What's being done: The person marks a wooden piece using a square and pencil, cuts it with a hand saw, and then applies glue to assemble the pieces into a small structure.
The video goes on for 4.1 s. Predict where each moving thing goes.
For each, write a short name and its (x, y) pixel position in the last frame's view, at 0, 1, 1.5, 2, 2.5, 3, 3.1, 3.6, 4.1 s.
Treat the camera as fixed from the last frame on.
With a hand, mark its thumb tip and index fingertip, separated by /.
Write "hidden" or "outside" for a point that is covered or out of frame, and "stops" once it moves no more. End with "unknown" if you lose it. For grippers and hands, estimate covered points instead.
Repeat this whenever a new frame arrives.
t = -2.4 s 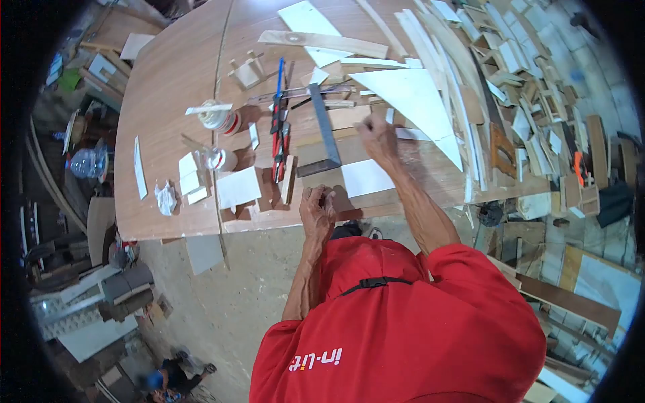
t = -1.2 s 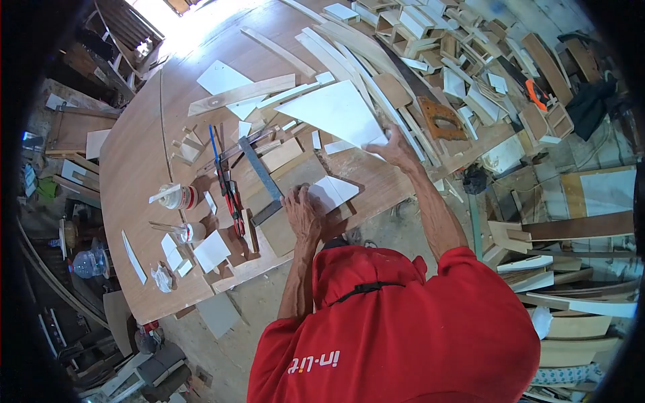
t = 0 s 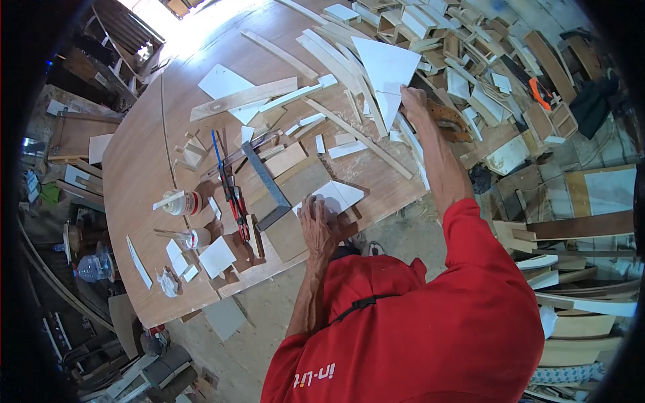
small white offcut: (292, 130) (292, 130) (292, 130) (292, 130) (292, 130) (291, 128) (292, 129) (283, 132) (274, 136)
left hand: (333, 216)/(321, 200) (334, 209)/(321, 200) (334, 211)/(318, 198) (343, 215)/(321, 198) (347, 218)/(323, 196) (335, 210)/(318, 198) stops
right hand: (399, 84)/(395, 90) (375, 155)/(378, 140) (320, 124)/(316, 121) (256, 228)/(252, 232) (257, 230)/(245, 230) (299, 128)/(293, 122) (298, 129)/(292, 123) (271, 153)/(265, 151) (278, 139)/(271, 136)

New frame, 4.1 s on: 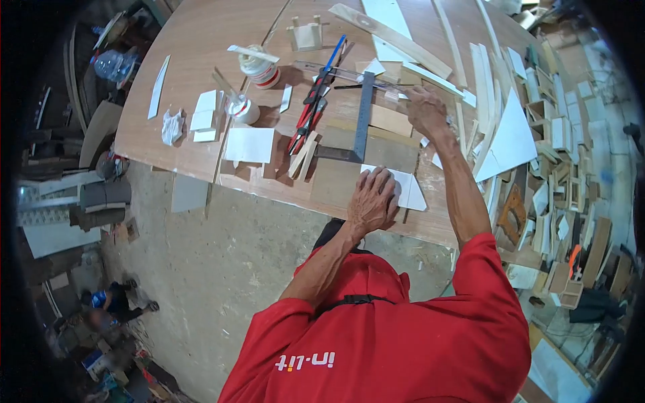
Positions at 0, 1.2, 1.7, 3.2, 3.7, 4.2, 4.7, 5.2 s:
white panel with angled end: (393, 187) (397, 183) (397, 183) (392, 182) (399, 186) stops
small white offcut: (403, 96) (294, 178) (296, 172) (300, 169) stops
narrow white-faced wooden strip: (393, 97) hidden (303, 180) (307, 170) stops
left hand: (395, 199)/(391, 178) (400, 214)/(396, 185) (400, 213)/(395, 184) (400, 202)/(396, 175) (401, 200)/(397, 176) (399, 198)/(396, 176) (401, 206)/(397, 180) (401, 216)/(398, 180)
right hand: (406, 102)/(402, 93) (304, 176)/(289, 167) (313, 175)/(285, 156) (370, 114)/(373, 100) (398, 91)/(408, 84) (398, 75)/(400, 71) (321, 169)/(316, 163) (314, 169)/(311, 164)

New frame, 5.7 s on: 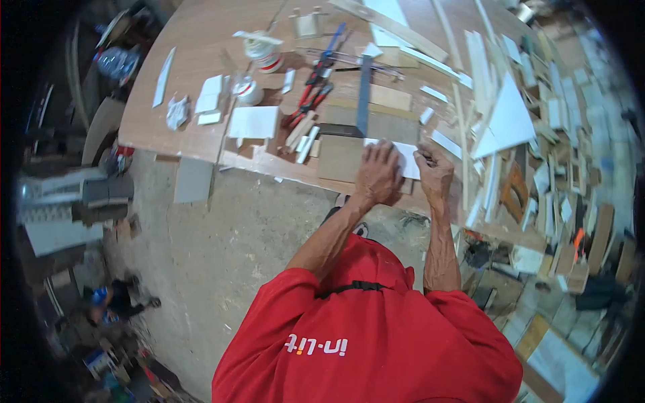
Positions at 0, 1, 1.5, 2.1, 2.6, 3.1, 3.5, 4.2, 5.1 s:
white panel with angled end: (397, 158) (396, 154) (396, 159) (387, 155) (387, 155) (387, 155) (395, 160) (397, 161) (409, 167)
long thin wooden slat: (464, 144) (464, 144) (464, 144) (464, 144) (464, 144) (464, 144) (464, 144) (472, 148) (472, 159)
left hand: (400, 171)/(396, 150) (400, 166)/(399, 147) (413, 175)/(415, 161) (441, 182)/(441, 193) (441, 170)/(441, 175) (437, 170)/(431, 170) (419, 161)/(414, 156) (410, 180)/(412, 151) (404, 189)/(411, 158)
right hand: (418, 155)/(420, 145) (443, 221)/(445, 216) (436, 224)/(443, 204) (436, 219)/(452, 197) (454, 209)/(463, 192) (436, 198)/(460, 187) (448, 189)/(446, 191) (454, 189)/(467, 185) (366, 139)/(372, 128)

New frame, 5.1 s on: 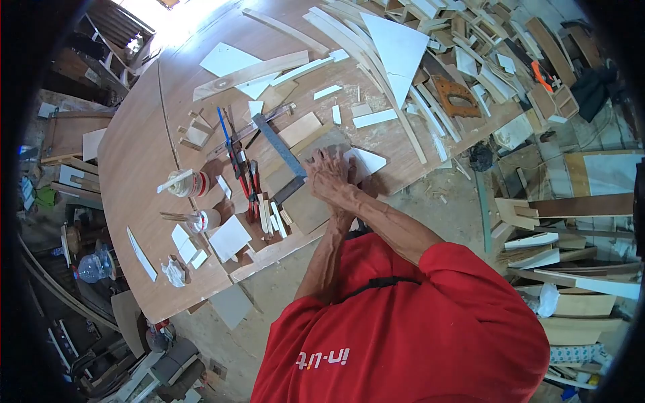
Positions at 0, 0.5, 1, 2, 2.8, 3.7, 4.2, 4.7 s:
white panel with angled end: (360, 164) (357, 166) (351, 170) (350, 169) (349, 168) (350, 165) (341, 196) (256, 261)
hand saw with wooden handle: (445, 86) (445, 86) (449, 87) (455, 81) (485, 109) (488, 168) (487, 180) (483, 188)
left hand: (370, 186)/(353, 159) (366, 182)/(354, 158) (367, 179)/(352, 159) (370, 180)/(348, 158) (369, 180)/(345, 159) (355, 177)/(333, 147) (324, 211)/(327, 197) (250, 279)/(251, 273)
right hand: (311, 178)/(307, 166) (316, 153)/(317, 144) (412, 91)/(416, 77) (462, 101)/(466, 98) (499, 132)/(499, 132) (498, 208)/(502, 202) (496, 223)/(499, 218) (493, 235)/(495, 231)

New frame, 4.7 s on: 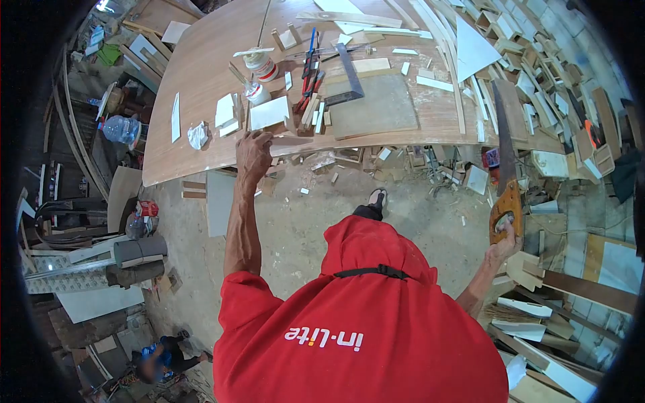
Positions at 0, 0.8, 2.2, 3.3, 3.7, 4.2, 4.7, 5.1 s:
white panel with angled end: (280, 141) (280, 138) (282, 137) (287, 138) (350, 123) (395, 111) (393, 108) (400, 105)
hand saw with wooden handle: (508, 183) (502, 191) (502, 193) (502, 190) (504, 186) (456, 186) (446, 178) (445, 176)
left hand: (268, 142)/(272, 139) (269, 138)/(274, 133) (273, 137)/(273, 135) (274, 139)/(274, 136) (326, 120)/(326, 120) (388, 99)/(386, 98) (393, 121)/(392, 102) (402, 116)/(400, 99)
right hand: (507, 222)/(509, 219) (501, 230)/(503, 228) (502, 230)/(505, 227) (501, 230)/(504, 226) (501, 231)/(503, 226) (466, 231)/(472, 218) (454, 223)/(462, 209) (450, 221)/(458, 208)

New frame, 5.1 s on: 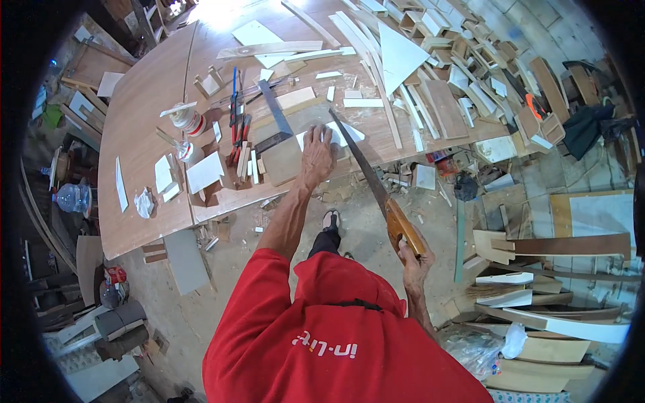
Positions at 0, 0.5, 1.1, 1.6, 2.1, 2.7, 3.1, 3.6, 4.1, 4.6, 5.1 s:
left hand: (334, 147)/(330, 130) (338, 143)/(332, 128) (338, 133)/(332, 123) (336, 129)/(332, 123) stops

